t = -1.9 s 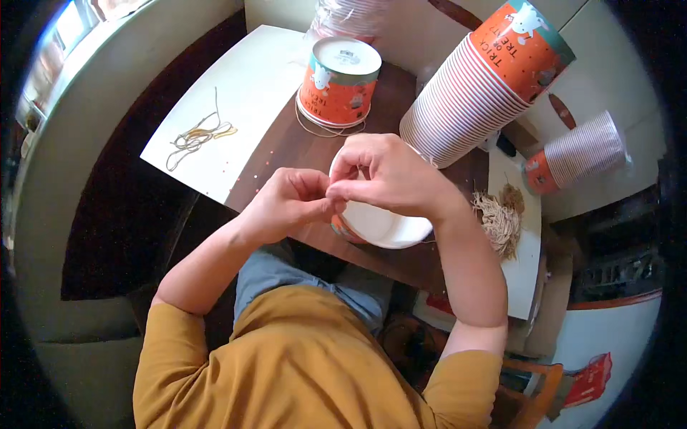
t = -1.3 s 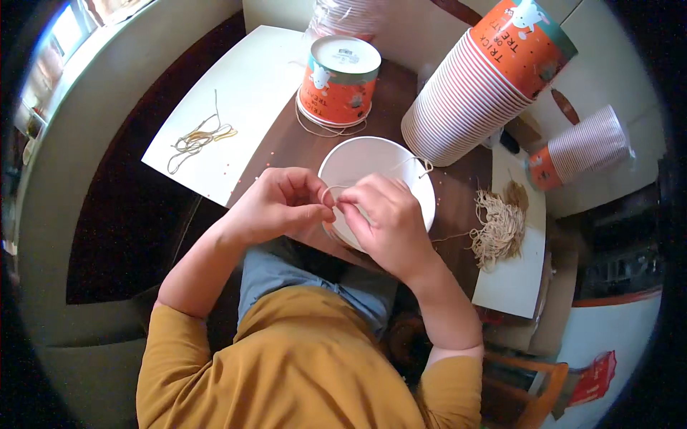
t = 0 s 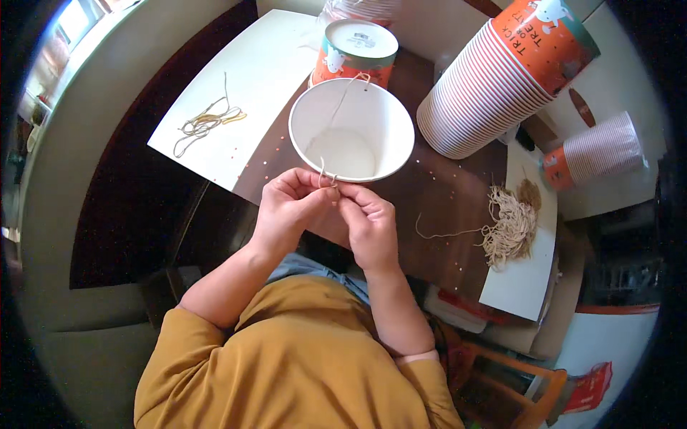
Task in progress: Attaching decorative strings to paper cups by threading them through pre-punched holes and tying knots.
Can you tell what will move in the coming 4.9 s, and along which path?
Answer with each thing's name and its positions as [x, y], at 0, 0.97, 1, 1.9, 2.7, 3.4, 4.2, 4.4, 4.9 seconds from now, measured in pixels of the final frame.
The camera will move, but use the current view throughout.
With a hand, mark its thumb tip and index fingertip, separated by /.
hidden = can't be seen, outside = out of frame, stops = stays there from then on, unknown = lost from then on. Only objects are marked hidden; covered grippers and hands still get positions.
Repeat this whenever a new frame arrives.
orange Halloween paper cup: [351, 131] [347, 129] [346, 129] [340, 131] [343, 122] [361, 151] [353, 8] [363, 39] [363, 58]
beige twine string: [330, 134] [334, 135] [333, 134] [329, 144] [343, 136] [342, 145] [350, 84] hidden hidden
left hand: [329, 189]/[326, 184] [329, 196]/[330, 187] [329, 197]/[330, 187] [321, 195]/[322, 190] [327, 190]/[323, 188] [279, 179]/[285, 185] [326, 20]/outside [347, 45]/[325, 7] [333, 88]/[304, 49]
right hand: [343, 197]/[331, 183] [350, 190]/[337, 183] [350, 190]/[337, 183] [350, 184]/[342, 183] [326, 192]/[337, 184] [405, 142]/[425, 115] [396, 25]/outside [380, 57]/[397, 35] [519, 42]/[555, 24]

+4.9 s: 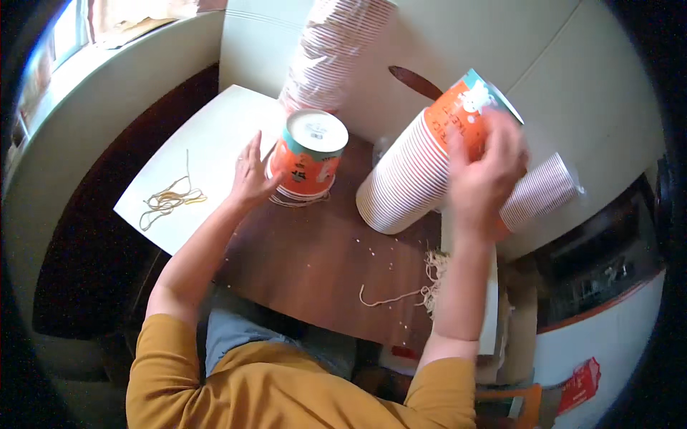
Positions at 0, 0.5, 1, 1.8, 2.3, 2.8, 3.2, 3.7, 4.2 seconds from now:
orange Halloween paper cup: [468, 112] [463, 115] [597, 72] [310, 266] [326, 289] [322, 291] [322, 291] [329, 292] [321, 288]
beige twine string: [384, 301] [384, 301] [384, 301] [372, 295] [392, 273] [378, 251] [344, 248] [356, 268] [348, 261]
left hand: [281, 175]/[258, 137] [356, 235]/[357, 199] [319, 251]/[318, 223] [268, 241]/[277, 227] [365, 287]/[371, 257] [363, 249]/[360, 240] [331, 246]/[340, 231] [329, 245]/[330, 238] [318, 235]/[317, 232]
right hand: [440, 134]/[474, 112] [481, 96]/[493, 84] [622, 91]/[633, 91] [368, 294]/[372, 289] [401, 273]/[399, 274] [382, 245]/[370, 221] [354, 243]/[356, 239] [361, 269]/[361, 265] [351, 260]/[352, 258]

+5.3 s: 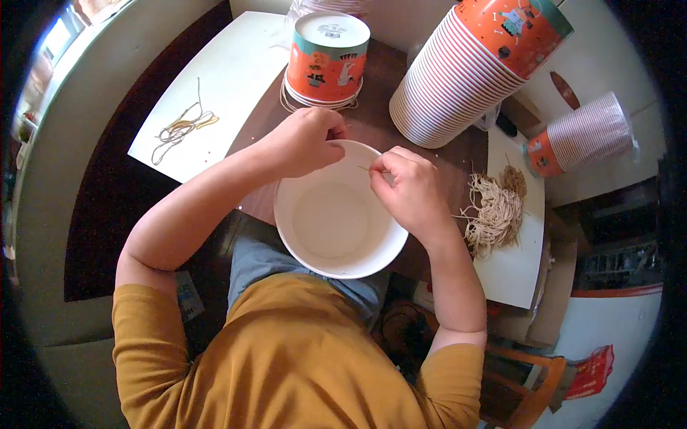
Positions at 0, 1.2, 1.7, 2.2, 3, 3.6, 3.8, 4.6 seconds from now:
orange Halloween paper cup: [342, 210] [367, 197] [380, 198] [381, 199] [389, 189] [375, 139] [372, 136] [363, 153]
beige twine string: [371, 171] [380, 149] [356, 166] [353, 159] [361, 169] [367, 207] [353, 192] [333, 223]
left hand: [337, 147]/[336, 139] [328, 154]/[336, 142] [332, 172]/[334, 153] [327, 159]/[335, 155] [316, 156]/[311, 157] [324, 168]/[332, 178] [334, 187]/[347, 176] [321, 216]/[327, 209]
right hand: [375, 172]/[379, 172] [381, 151]/[383, 148] [360, 167]/[363, 169] [355, 161]/[357, 164] [359, 188]/[374, 168] [377, 194]/[386, 190] [357, 207]/[361, 190] [349, 215]/[352, 204]

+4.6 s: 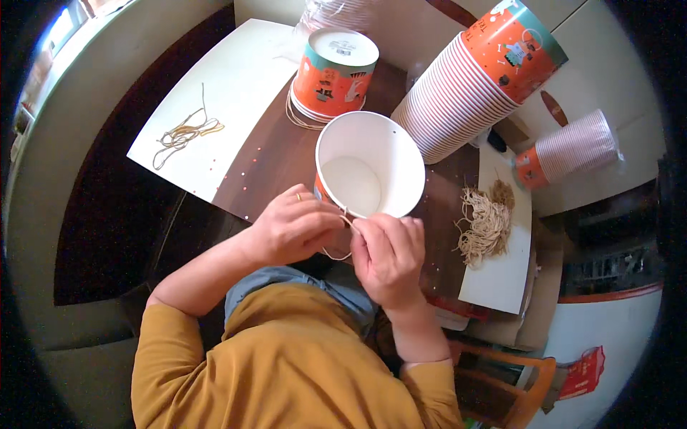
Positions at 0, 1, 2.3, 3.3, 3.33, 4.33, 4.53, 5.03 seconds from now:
orange Halloween paper cup: [369, 168] [329, 149] stops
beige twine string: [343, 234] [323, 221] [320, 224] [317, 224] [317, 224] [324, 234] [325, 226] [322, 235]
left hand: [331, 228]/[339, 221] [322, 210]/[318, 208] [316, 206]/[314, 199] [313, 205]/[312, 200] [312, 205]/[311, 200] [325, 213]/[329, 203] [320, 216]/[316, 207] [324, 213]/[325, 202]
right hand: [359, 227]/[363, 217] [333, 214]/[333, 206] [339, 203]/[330, 198] [336, 202]/[327, 196] [337, 201]/[328, 195] [340, 202]/[335, 198] stops

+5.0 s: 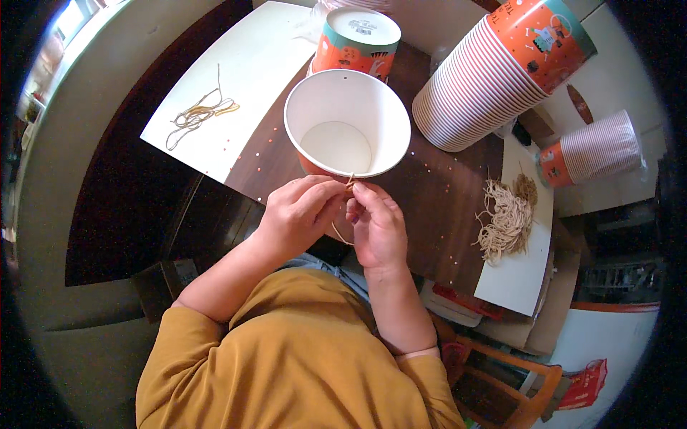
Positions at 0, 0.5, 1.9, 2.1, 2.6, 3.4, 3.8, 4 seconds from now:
orange Halloween paper cup: [347, 124] [345, 120] [339, 119] [334, 115] [336, 115] [332, 118] [340, 130] [359, 129]
beige twine string: [337, 220] [335, 212] [327, 200] [330, 197] [328, 199] [333, 198] [338, 213] [344, 220]
left hand: [340, 197]/[341, 185] [332, 192]/[331, 185] [323, 184]/[323, 179] [324, 183]/[324, 177] [325, 181]/[323, 175] [328, 209]/[330, 214] [325, 234]/[324, 244] [314, 245]/[318, 247]
right hand: [359, 186]/[352, 183] [359, 176]/[345, 175] [355, 187]/[366, 176] [348, 183]/[355, 176] [342, 178]/[352, 170] [349, 192]/[361, 169] [342, 193]/[347, 188] [370, 195]/[372, 191]

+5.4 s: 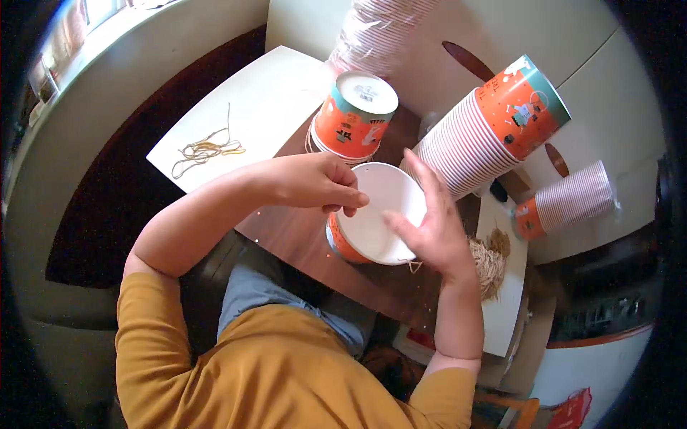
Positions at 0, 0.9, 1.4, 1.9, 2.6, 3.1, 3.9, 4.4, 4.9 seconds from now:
orange Halloween paper cup: [378, 214] [387, 252] [386, 254] [389, 254] [399, 238] [393, 257] [386, 240] [377, 205] [336, 180]
beige twine string: [389, 234] [371, 221] [359, 223] [353, 222] [376, 264] [350, 228] [371, 239] [346, 235] [315, 204]
left hand: [365, 201]/[346, 215] [347, 228]/[348, 219] [339, 223]/[345, 216] [341, 224]/[347, 219] [341, 239]/[344, 250] [350, 241]/[353, 239] [329, 253]/[327, 247] [335, 243]/[334, 235] [323, 236]/[320, 231]
right hand: [393, 212]/[410, 160] [371, 219]/[370, 225] [360, 222]/[360, 229] [352, 220]/[353, 227] [379, 291]/[388, 269] [353, 214]/[362, 205] [349, 263]/[358, 261] [355, 263]/[358, 258] [333, 243]/[330, 231]

